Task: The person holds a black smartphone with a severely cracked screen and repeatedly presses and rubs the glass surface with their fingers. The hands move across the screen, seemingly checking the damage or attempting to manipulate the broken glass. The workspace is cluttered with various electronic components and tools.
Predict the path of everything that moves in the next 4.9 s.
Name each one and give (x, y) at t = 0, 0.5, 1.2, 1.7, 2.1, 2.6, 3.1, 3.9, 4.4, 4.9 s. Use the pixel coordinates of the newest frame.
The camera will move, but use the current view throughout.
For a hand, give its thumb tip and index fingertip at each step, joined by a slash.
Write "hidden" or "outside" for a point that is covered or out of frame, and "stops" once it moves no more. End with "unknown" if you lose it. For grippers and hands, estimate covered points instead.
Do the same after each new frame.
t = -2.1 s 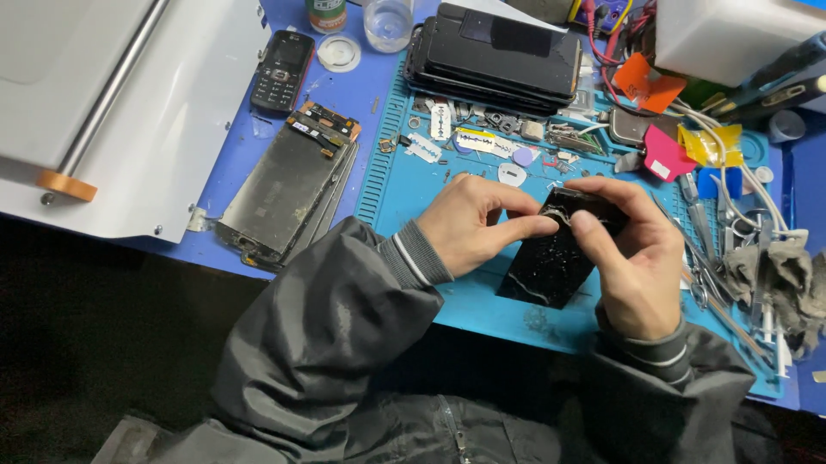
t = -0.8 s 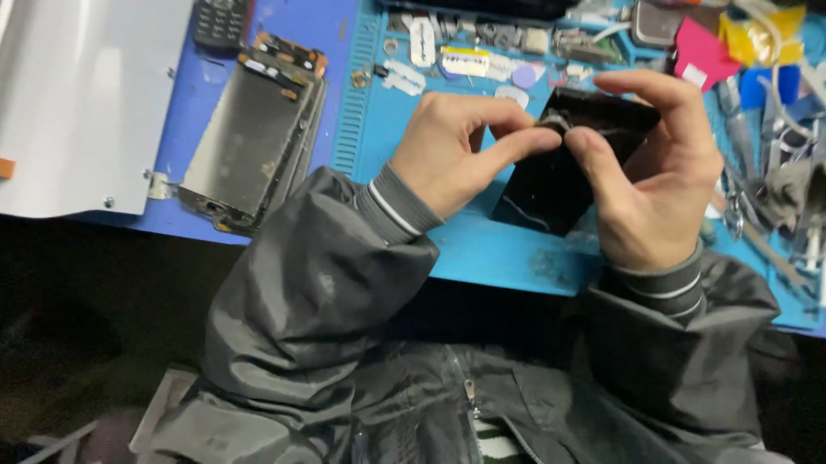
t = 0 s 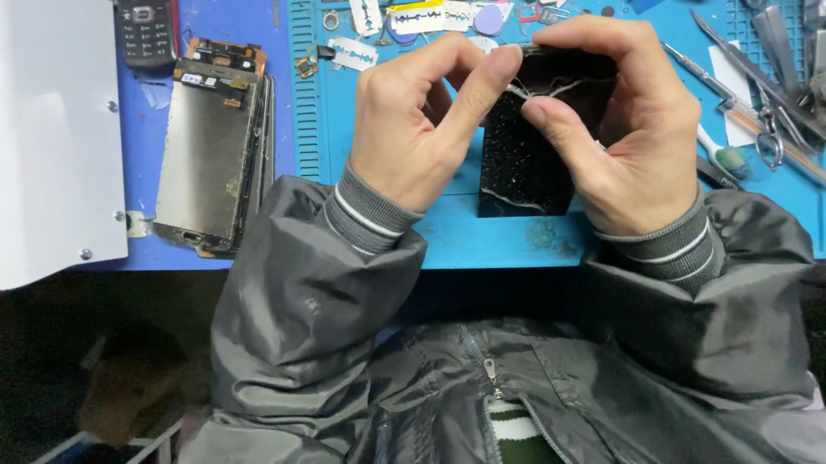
black smartphone with cracked screen: (542, 131) (541, 134) (543, 129) (547, 127) (549, 139) (533, 165) (531, 158) stops
left hand: (509, 63)/(497, 95) (502, 89)/(485, 89) (518, 84)/(492, 99) (526, 49)/(486, 98) (517, 92)/(502, 109) (520, 87)/(506, 96) (494, 116)/(512, 87) (506, 119)/(515, 79) (496, 116)/(513, 107) (498, 107)/(501, 120)
right hand: (531, 111)/(554, 39) (536, 111)/(560, 40) (537, 106)/(569, 35) (532, 110)/(560, 36) (547, 116)/(566, 40) (527, 132)/(551, 61) (529, 125)/(557, 53) (526, 127)/(556, 59) (529, 127)/(552, 63) (525, 125)/(549, 60)

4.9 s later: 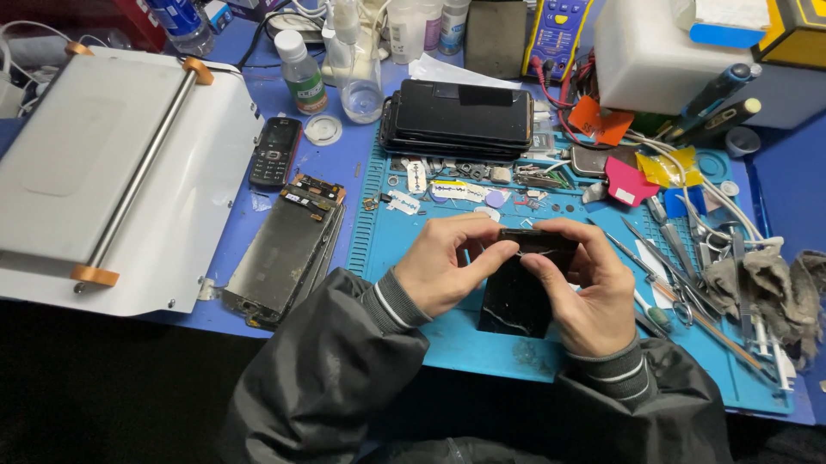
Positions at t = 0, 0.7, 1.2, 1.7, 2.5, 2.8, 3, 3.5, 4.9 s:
left hand: (508, 244)/(510, 253) (503, 237)/(504, 247) (505, 252)/(506, 243) (503, 246)/(506, 245) (499, 247)/(505, 247) (500, 249)/(508, 239) (500, 242)/(500, 250) (498, 255)/(499, 258) (503, 275)/(497, 262)
right hand: (525, 259)/(540, 223) (523, 258)/(542, 221) (528, 256)/(550, 219) (528, 257)/(546, 221) (527, 257)/(548, 221) (532, 257)/(552, 221) (526, 258)/(546, 222) (531, 262)/(547, 223) (536, 246)/(545, 225)

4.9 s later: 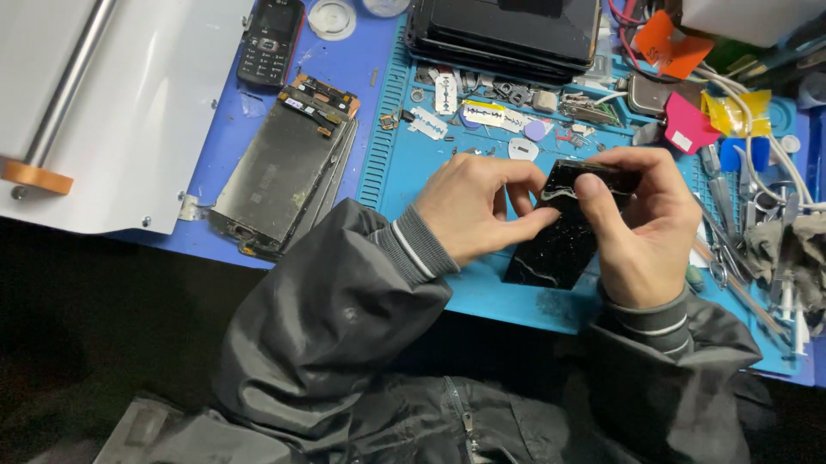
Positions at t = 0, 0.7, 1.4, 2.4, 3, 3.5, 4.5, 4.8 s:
black smartphone with cracked screen: (567, 224) (573, 214) (577, 210) (570, 217) stops
left hand: (543, 219)/(537, 203) (550, 206)/(539, 199) (552, 221)/(526, 216) (548, 230)/(524, 219) (549, 231)/(522, 219) (541, 227)/(525, 216) (542, 227)/(520, 220) (544, 227)/(518, 221)
right hand: (585, 187)/(600, 162) (590, 186)/(606, 155) (586, 182)/(603, 148) (586, 198)/(598, 148) (572, 195)/(595, 154) (559, 209)/(593, 159) (566, 178)/(588, 155) (567, 200)/(586, 152)

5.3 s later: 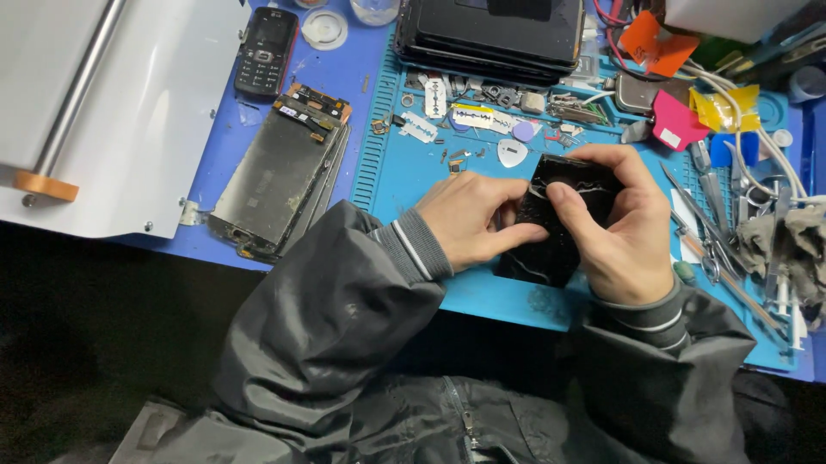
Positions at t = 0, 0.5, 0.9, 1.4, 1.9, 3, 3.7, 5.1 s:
right hand: (558, 198)/(570, 159) (563, 187)/(570, 162) (560, 211)/(571, 165) (561, 199)/(568, 161) (565, 224)/(575, 155) (574, 205)/(575, 164) stops

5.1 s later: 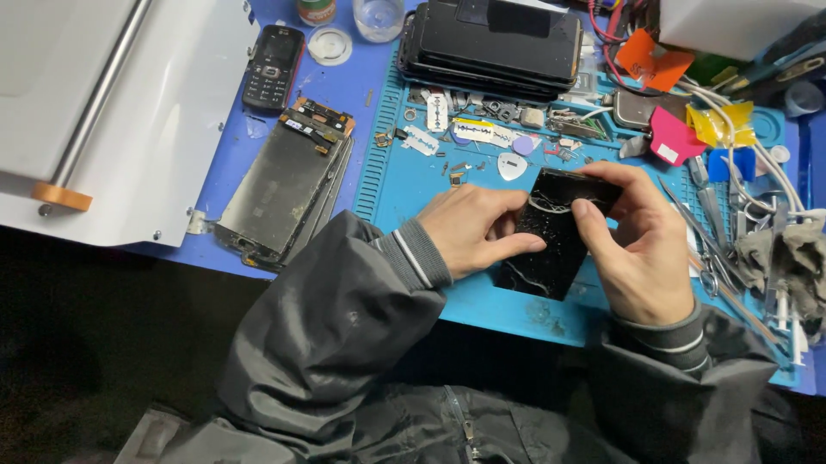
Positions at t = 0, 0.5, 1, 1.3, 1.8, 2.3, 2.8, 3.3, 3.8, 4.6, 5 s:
right hand: (577, 214)/(581, 172) (586, 196)/(577, 186) (609, 180)/(589, 208) (589, 203)/(578, 198) (598, 190)/(579, 193) (632, 196)/(587, 189) (596, 211)/(580, 182) (596, 200)/(582, 202) (609, 189)/(599, 199) (603, 208)/(598, 190) (611, 194)/(596, 203)

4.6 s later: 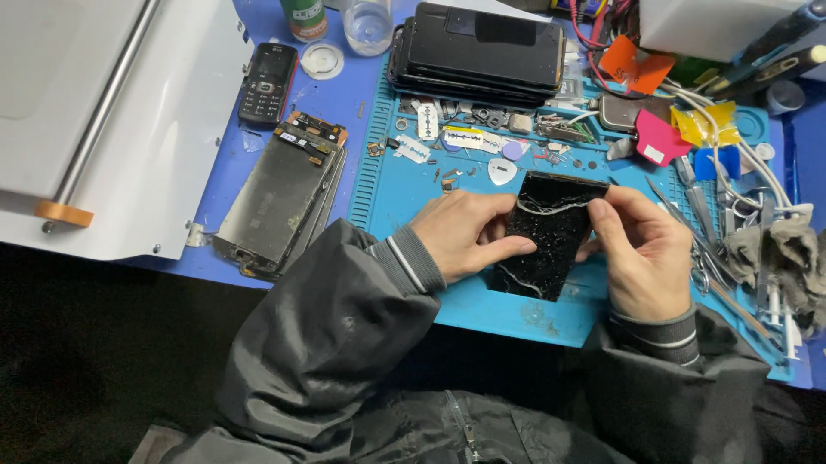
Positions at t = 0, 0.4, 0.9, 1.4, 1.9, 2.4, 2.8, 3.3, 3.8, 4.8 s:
right hand: (596, 210)/(591, 194) (603, 197)/(589, 207) (594, 215)/(581, 206) (594, 202)/(576, 215) (585, 219)/(572, 207) (597, 196)/(583, 208) (596, 207)/(583, 207) (592, 215)/(580, 207) (585, 205)/(578, 213) (569, 210)/(568, 200)

